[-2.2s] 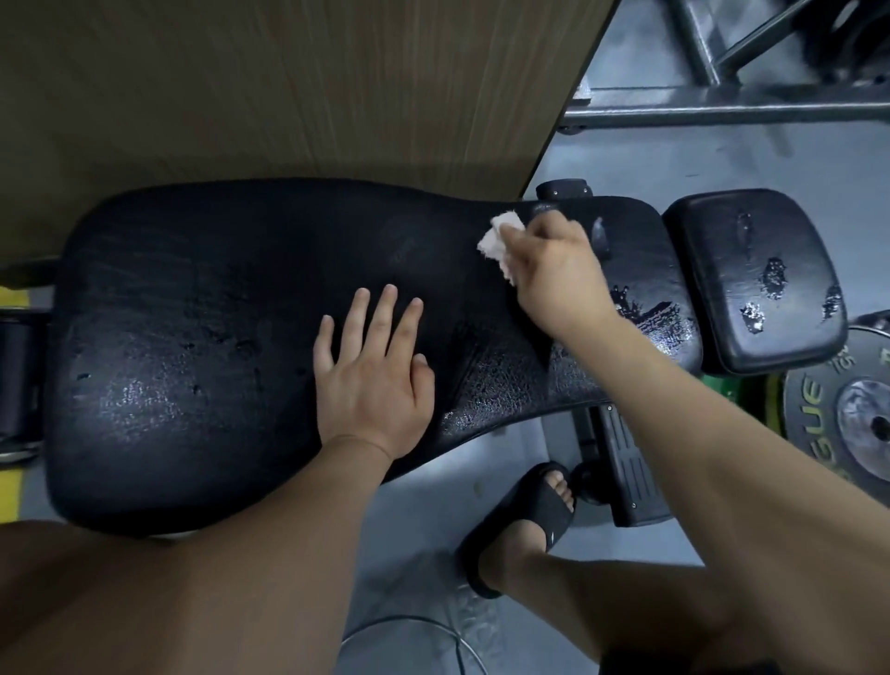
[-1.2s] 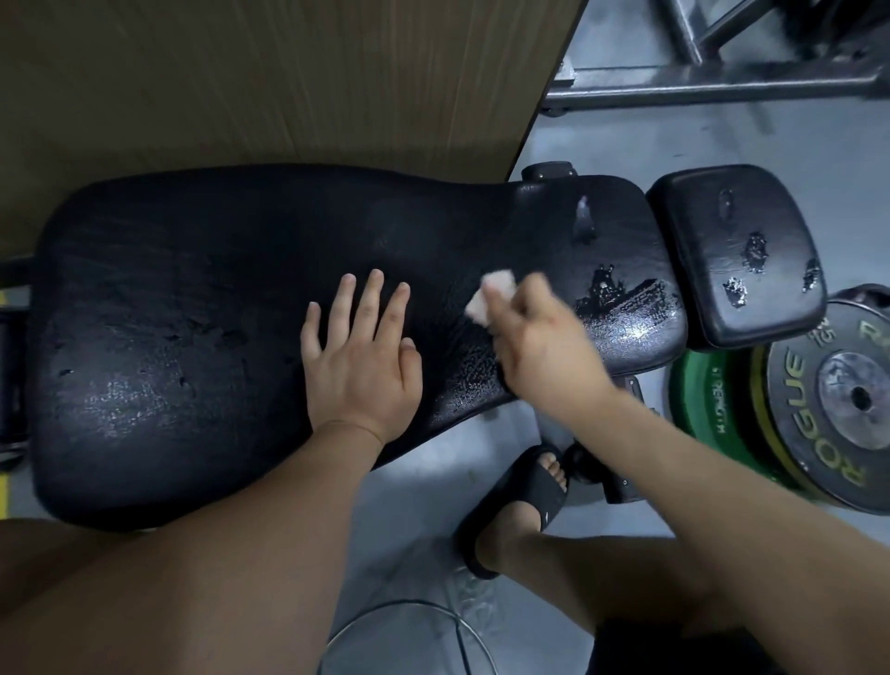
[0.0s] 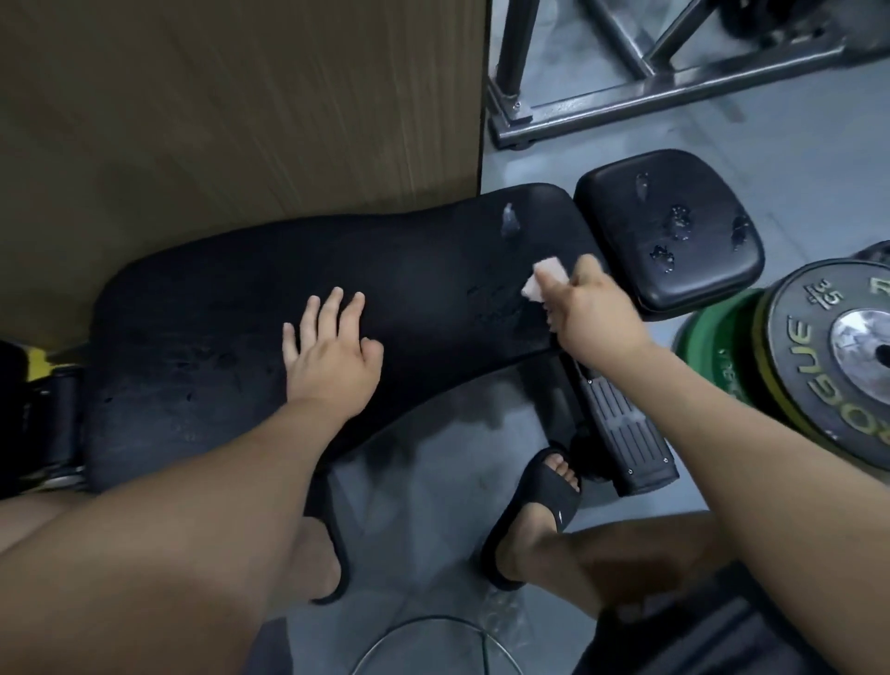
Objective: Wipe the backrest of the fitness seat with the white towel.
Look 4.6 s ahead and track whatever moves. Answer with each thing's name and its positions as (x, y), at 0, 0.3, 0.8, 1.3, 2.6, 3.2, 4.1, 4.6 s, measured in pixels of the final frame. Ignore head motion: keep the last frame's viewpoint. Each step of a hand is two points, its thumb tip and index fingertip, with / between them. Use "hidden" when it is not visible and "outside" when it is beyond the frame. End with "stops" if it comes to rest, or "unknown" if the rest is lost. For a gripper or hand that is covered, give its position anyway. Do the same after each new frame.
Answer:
white towel: (544, 278) (567, 297) (550, 202) (535, 247) (462, 221) (442, 208) (448, 247) (506, 266)
left hand: (362, 339)/(353, 294) (438, 319)/(422, 286) (439, 323)/(416, 289) (438, 321)/(415, 289) (437, 320)/(415, 291) (437, 321)/(415, 291) (431, 320)/(420, 297) (326, 369)/(314, 331)
right hand: (564, 311)/(547, 272) (598, 329)/(568, 291) (580, 223)/(559, 202) (564, 275)/(541, 249) (485, 239)/(463, 214) (465, 222)/(449, 203) (474, 269)/(455, 249) (540, 289)/(505, 262)

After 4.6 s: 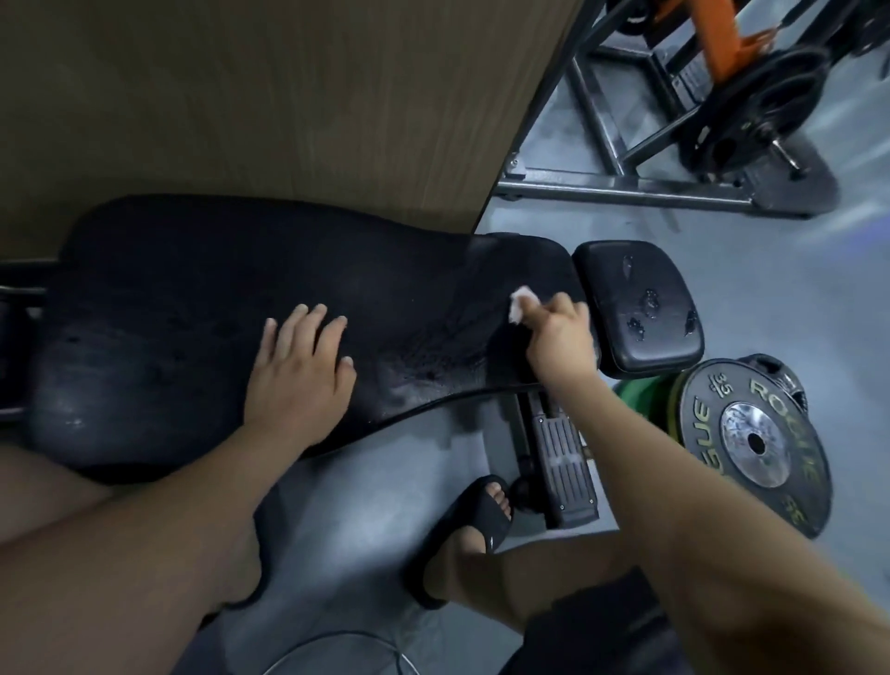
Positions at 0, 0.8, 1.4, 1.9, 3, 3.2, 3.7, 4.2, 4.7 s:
white towel: (521, 303) (382, 345) (419, 369) (482, 345) (296, 404) (337, 295) (296, 282) (384, 398) (550, 305)
left hand: (341, 359)/(334, 319) (341, 354)/(332, 316) (337, 353)/(333, 317) (338, 354)/(335, 320) (225, 398)/(221, 339) (224, 399)/(221, 335) (226, 400)/(226, 329) (226, 385)/(237, 331) (422, 345)/(402, 281)
right hand: (548, 331)/(520, 300) (417, 352)/(389, 332) (438, 379)/(420, 359) (507, 362)/(487, 334) (336, 401)/(293, 386) (359, 317)/(340, 305) (320, 296)/(298, 284) (423, 403)/(379, 385) (564, 336)/(552, 302)

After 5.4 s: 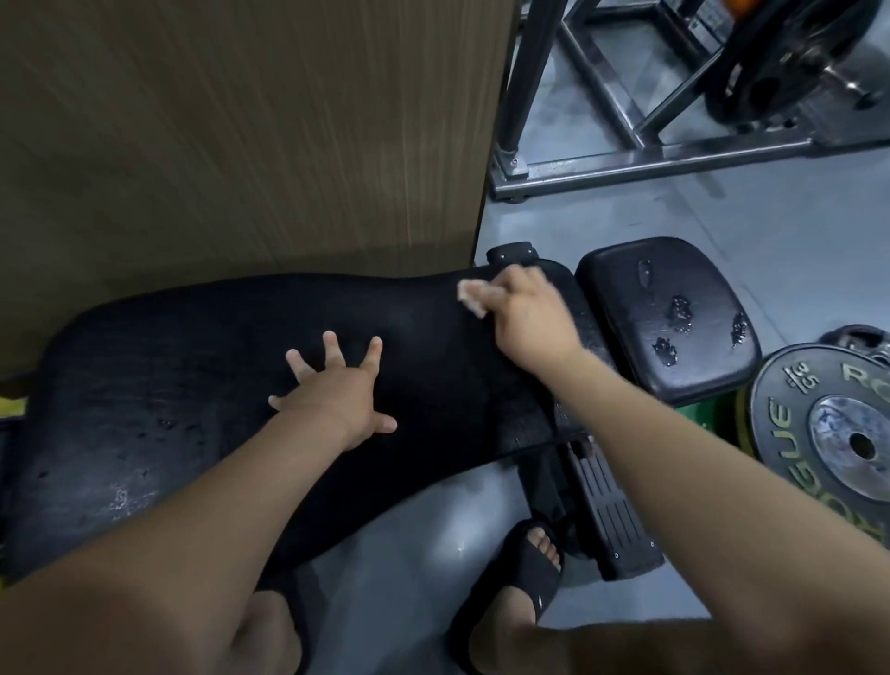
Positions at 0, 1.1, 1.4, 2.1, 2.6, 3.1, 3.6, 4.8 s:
white towel: (473, 296) (381, 264) (427, 260) (466, 259) (471, 263) (495, 333) (513, 313) (717, 376)
left hand: (392, 421)/(377, 335) (392, 424)/(378, 326) (394, 425)/(379, 324) (394, 424)/(382, 322) (393, 423)/(384, 322) (395, 424)/(387, 323) (396, 423)/(387, 323) (494, 461)/(503, 384)
right hand: (507, 309)/(475, 288) (391, 271)/(401, 291) (430, 257)/(452, 263) (474, 255)/(469, 263) (475, 262)/(472, 259) (511, 354)/(498, 335) (536, 327)/(512, 301) (701, 398)/(684, 365)

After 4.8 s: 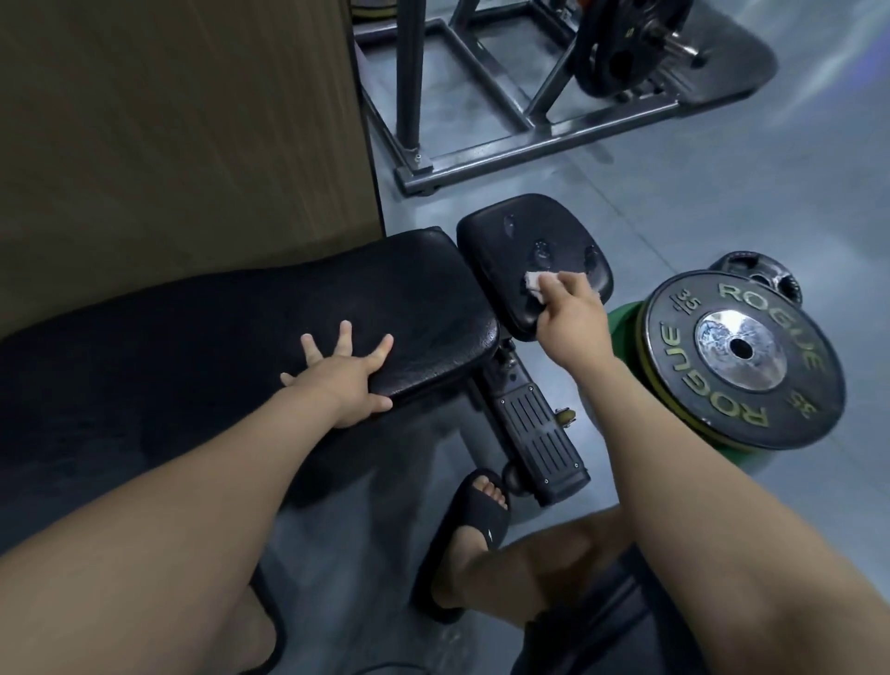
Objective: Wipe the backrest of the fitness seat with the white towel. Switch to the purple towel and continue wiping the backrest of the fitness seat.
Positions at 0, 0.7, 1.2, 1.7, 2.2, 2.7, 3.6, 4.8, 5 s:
white towel: (538, 284) (497, 322) hidden hidden hidden hidden hidden hidden hidden
left hand: (391, 398)/(391, 333) (66, 447)/(81, 452) outside outside outside outside outside outside outside
right hand: (556, 314)/(541, 291) (246, 386)/(240, 369) outside outside outside outside outside outside outside

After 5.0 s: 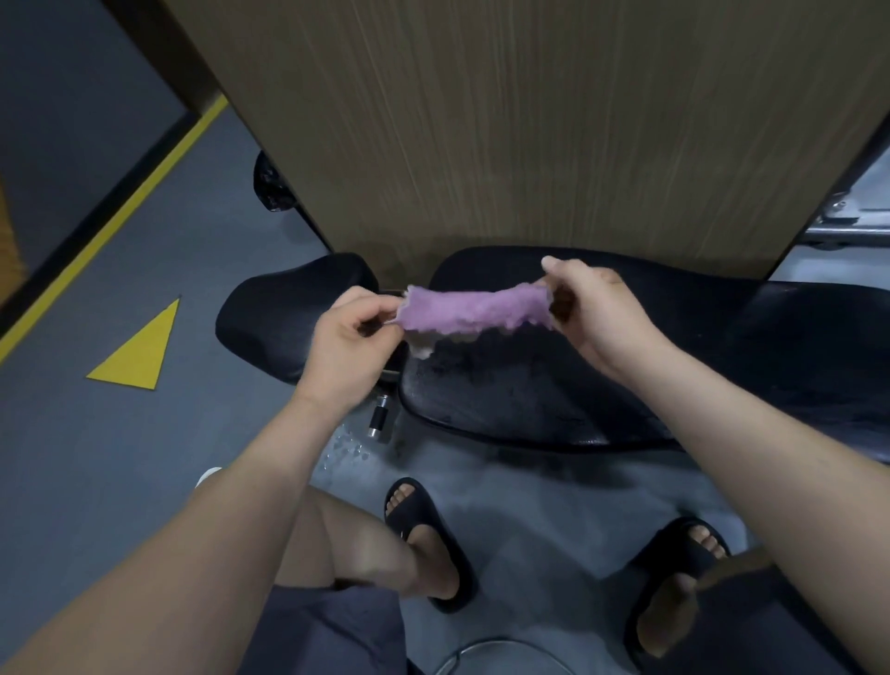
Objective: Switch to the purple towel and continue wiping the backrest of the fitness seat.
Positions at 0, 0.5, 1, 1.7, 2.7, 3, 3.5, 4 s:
purple towel: (473, 312) (465, 343) (466, 357) (480, 357) (385, 346) (435, 374) (438, 356) (436, 353)
left hand: (394, 321)/(413, 302) (397, 323)/(416, 308) (417, 356)/(429, 318) (432, 322)/(451, 347) (365, 346)/(377, 351) (442, 400)/(437, 370) (472, 389)/(450, 350) (468, 389)/(450, 351)
right hand: (541, 266)/(526, 304) (504, 335)/(518, 316) (514, 349)/(498, 330) (524, 320)/(512, 326) (484, 368)/(477, 379) (494, 373)/(487, 376) (501, 375)/(512, 337) (502, 369)/(519, 326)

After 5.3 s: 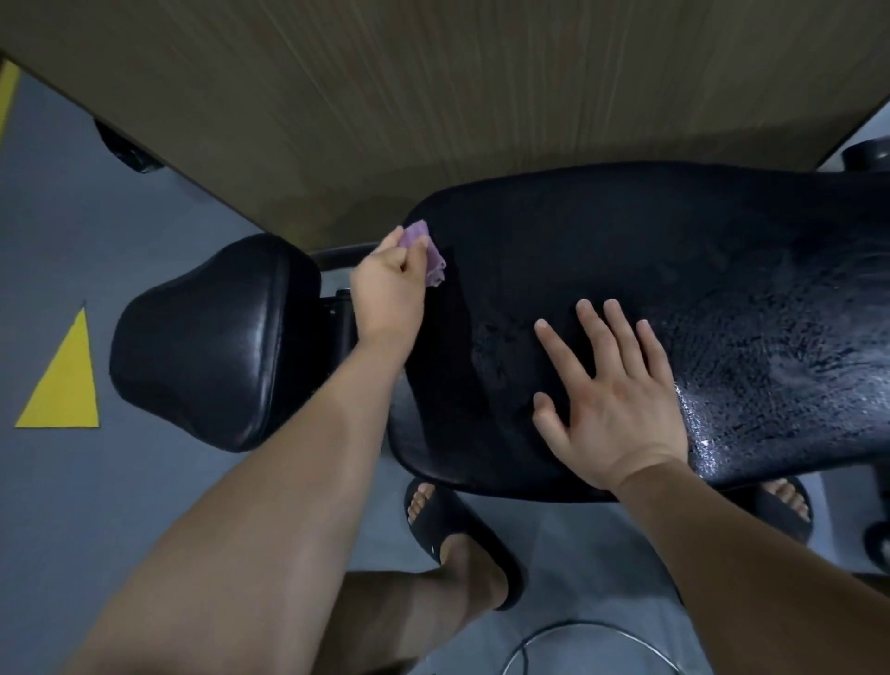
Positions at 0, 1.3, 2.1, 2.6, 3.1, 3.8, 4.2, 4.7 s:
purple towel: (424, 252) (426, 220) (452, 279) (487, 187) (496, 189) (484, 179) (436, 197) (396, 288)
left hand: (414, 244)/(424, 283) (425, 224)/(406, 196) (464, 313)/(469, 269) (481, 188)/(473, 145) (507, 206)/(498, 171) (495, 162)/(510, 178) (427, 196)/(444, 195) (396, 292)/(402, 282)

